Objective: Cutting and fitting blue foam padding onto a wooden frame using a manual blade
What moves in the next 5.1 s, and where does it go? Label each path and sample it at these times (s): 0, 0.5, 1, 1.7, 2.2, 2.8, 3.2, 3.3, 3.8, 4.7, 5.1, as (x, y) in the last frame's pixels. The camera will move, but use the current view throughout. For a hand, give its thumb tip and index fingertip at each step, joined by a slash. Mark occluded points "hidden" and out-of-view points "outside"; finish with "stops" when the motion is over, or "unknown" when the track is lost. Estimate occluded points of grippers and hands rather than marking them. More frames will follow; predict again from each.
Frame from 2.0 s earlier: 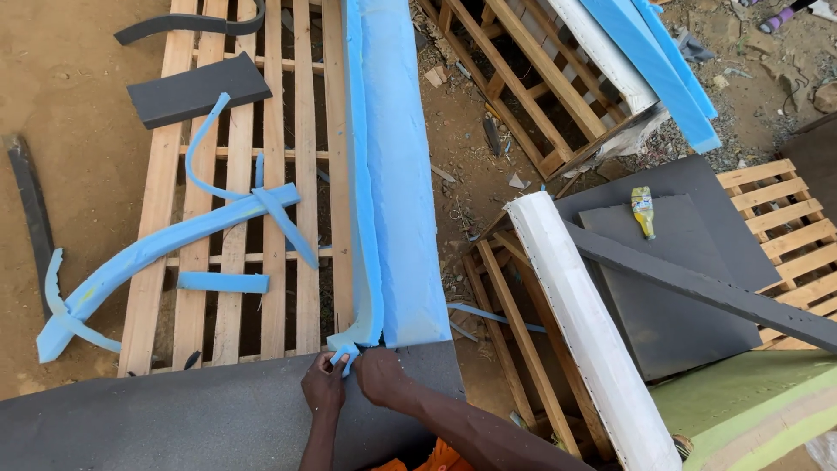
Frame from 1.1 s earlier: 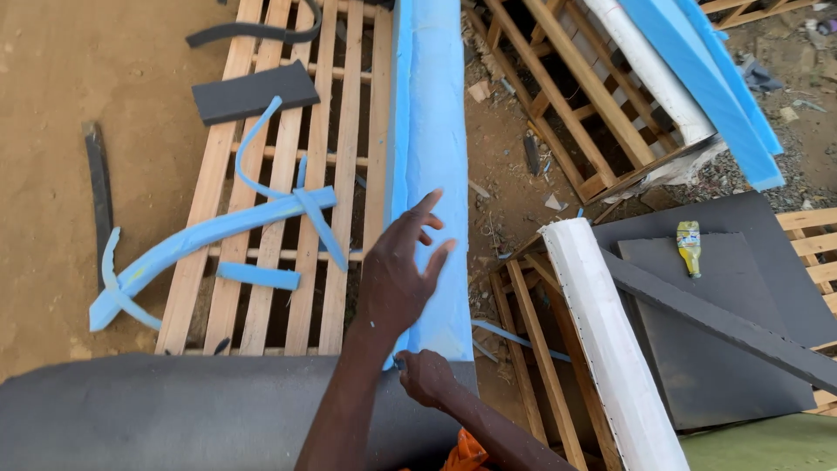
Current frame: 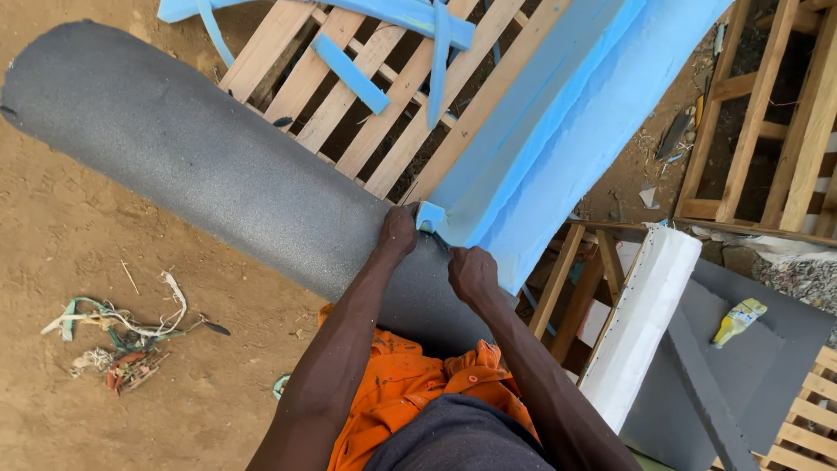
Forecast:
long thin metal blade: (441, 242) (473, 218) (542, 246) (593, 278) (700, 319) (658, 209) (617, 125) (606, 126) (603, 129) (548, 106) (556, 115)
short blue foam offcut: (429, 217) (263, 191) (268, 271) (268, 271) (268, 271) (268, 271) hidden hidden hidden hidden hidden
long blue foam strip: (543, 111) (543, 111) (543, 111) (543, 111) (543, 111) (543, 111) (586, 63) (586, 65) (580, 64) (584, 68) (576, 72)
left hand: (416, 222)/(420, 200) (283, 199)/(287, 198) (382, 268)/(377, 261) (430, 311)/(432, 334) (541, 335)/(527, 330) (530, 243)/(504, 209) (540, 227)/(463, 205) (532, 214)/(464, 205) (508, 206)/(452, 208) (462, 222)/(479, 195) (458, 223)/(454, 204)
right hand: (451, 263)/(454, 259) (503, 254)/(493, 243) (553, 304)/(542, 285) (580, 353)/(556, 332) (652, 385)/(638, 366) (643, 290)/(631, 279) (621, 212)/(606, 205) (616, 213)/(605, 204) (616, 207)/(601, 203) (581, 182)/(570, 171) (589, 184)/(576, 178)

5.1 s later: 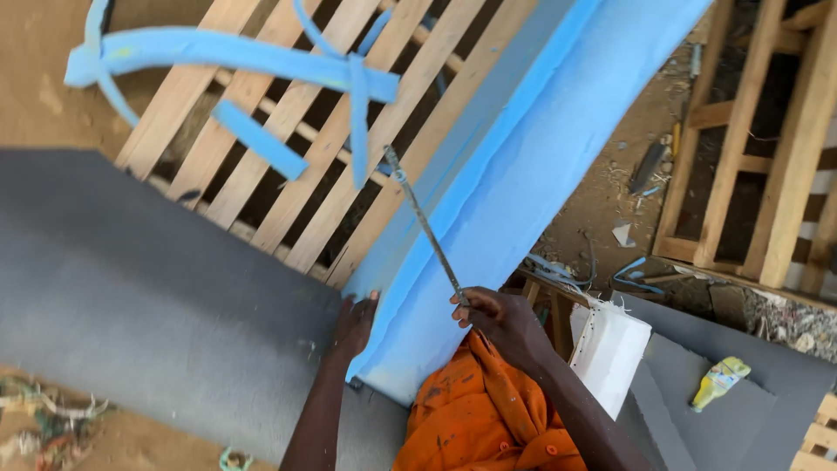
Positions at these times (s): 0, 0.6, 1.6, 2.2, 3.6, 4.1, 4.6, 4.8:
long thin metal blade: (425, 225) (464, 214) (514, 219) (562, 243) (554, 216) (541, 212) (546, 217) (565, 204)
long blue foam strip: (471, 154) (478, 144) (515, 128) (499, 147) outside stops
left hand: (369, 308)/(369, 283) (404, 240)/(392, 248) (409, 343)/(342, 326) (345, 300)/(338, 307) unknown
right hand: (463, 310)/(451, 299) (495, 304)/(485, 291) (532, 314)/(515, 305) (580, 338)/(563, 323) (562, 320)/(555, 299) (548, 313)/(537, 298) (558, 310)/(539, 297) (554, 309)/(545, 295)

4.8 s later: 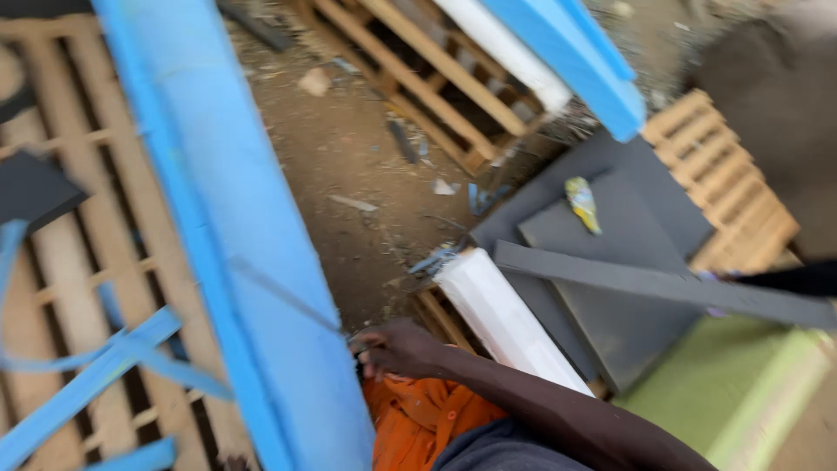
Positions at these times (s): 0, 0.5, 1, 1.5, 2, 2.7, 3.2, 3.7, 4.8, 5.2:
long thin metal blade: (288, 297) (305, 248) (297, 146) (287, 28) outside outside outside outside outside outside
long blue foam strip: (194, 235) (216, 235) (202, 235) (208, 185) (208, 185) (208, 185) (208, 185) outside stops
left hand: (252, 395)/(262, 394) (287, 371)/(250, 394) (289, 377)/(240, 405) (287, 209)/(268, 232) (290, 222)/(273, 239) (195, 84)/(196, 86) outside outside outside outside
right hand: (364, 356)/(356, 351) (360, 280)/(361, 279) (334, 182)/(331, 187) (334, 61)/(335, 72) (257, 11)/(263, 28) outside outside outside outside outside

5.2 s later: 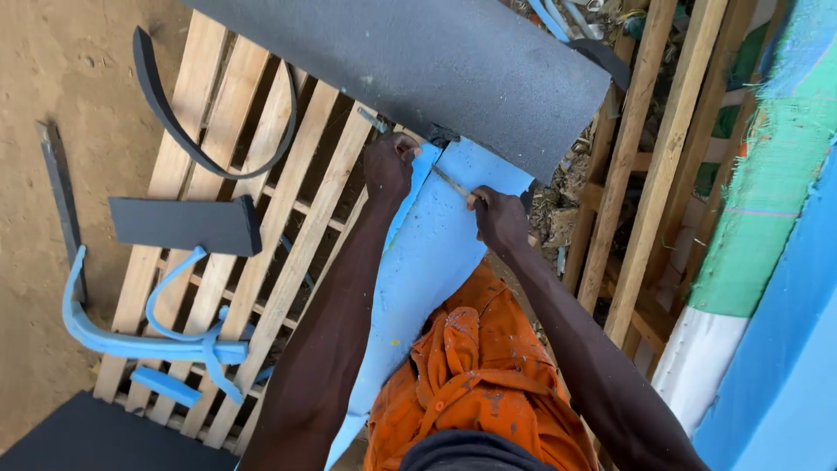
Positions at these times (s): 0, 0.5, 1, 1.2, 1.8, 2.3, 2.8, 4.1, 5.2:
long thin metal blade: (437, 170) (433, 188) (433, 223) (429, 221) (420, 210) (403, 261) (392, 274) (382, 246) (357, 321)
long blue foam strip: (403, 212) (401, 213) (396, 213) (393, 218) (371, 261) (375, 242) (364, 263) (348, 287) (333, 306)
left hand: (415, 144)/(417, 147) (411, 142)/(410, 144) (402, 139)/(400, 144) (405, 152)/(396, 148) (359, 253)/(356, 251) (384, 220)/(376, 220) (379, 216)/(378, 217) (377, 217)/(376, 218) (353, 222)/(353, 217)
right hand: (475, 202)/(474, 212) (465, 226)/(466, 242) (459, 272)/(470, 288) (445, 261)/(452, 278) (435, 274)/(430, 289) (404, 306)/(398, 321) (382, 324)/(384, 342) (379, 281)/(374, 303) (358, 353)/(356, 371)

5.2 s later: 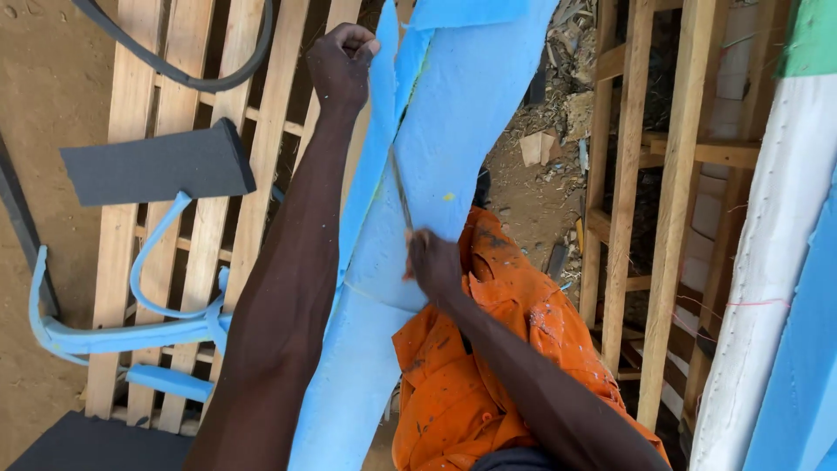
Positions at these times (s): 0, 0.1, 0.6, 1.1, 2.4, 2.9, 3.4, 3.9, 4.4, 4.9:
long thin metal blade: (400, 187) (400, 160) (388, 174) (379, 227) (369, 235) (364, 236) (363, 243) (349, 300) (341, 305) (333, 336)
long blue foam strip: (366, 177) (366, 186) (357, 206) (340, 254) (337, 267) (335, 276) (332, 285) (330, 290) (324, 304) (321, 306)
left hand: (379, 42)/(377, 42) (377, 63)/(360, 58) (349, 178)/(349, 174) (334, 241)/(331, 241) (363, 169)/(354, 175) (360, 173)/(355, 181) (359, 171)/(355, 179) (348, 168)/(345, 170) (328, 277)/(319, 271) (325, 273)/(324, 274)
right hand: (409, 226)/(409, 253) (402, 192)/(405, 221) (385, 226)/(391, 260) (375, 272)/(376, 305) (372, 267)/(369, 284) (364, 257)/(365, 284) (363, 265)/(361, 283) (347, 329)/(344, 348) (336, 339)/(336, 356) (334, 371)/(334, 386)

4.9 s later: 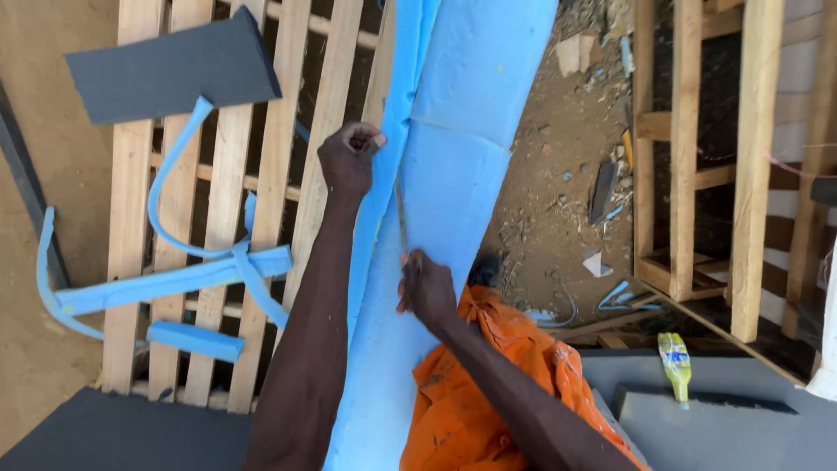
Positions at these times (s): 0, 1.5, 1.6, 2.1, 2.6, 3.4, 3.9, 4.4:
long thin metal blade: (400, 209) (381, 292) (375, 274) (371, 302) (364, 334) (356, 401) (343, 421) (341, 448)
long blue foam strip: (379, 183) (355, 287) (355, 288) (352, 316) (348, 317) (330, 383) (326, 405) (324, 417)
left hand: (382, 139)/(381, 140) (352, 262)/(346, 259) (352, 258)/(346, 259) (345, 260)/(352, 265) (345, 266)/(344, 269) (332, 364)/(326, 362) (334, 370)/(329, 369) (325, 373)/(321, 373)
right hand: (404, 251)/(405, 273) (387, 327)/(389, 343) (380, 303)/(380, 321) (372, 310)/(379, 334) (371, 364)/(377, 382) (361, 434)/(364, 449) (348, 460)/(353, 463) outside

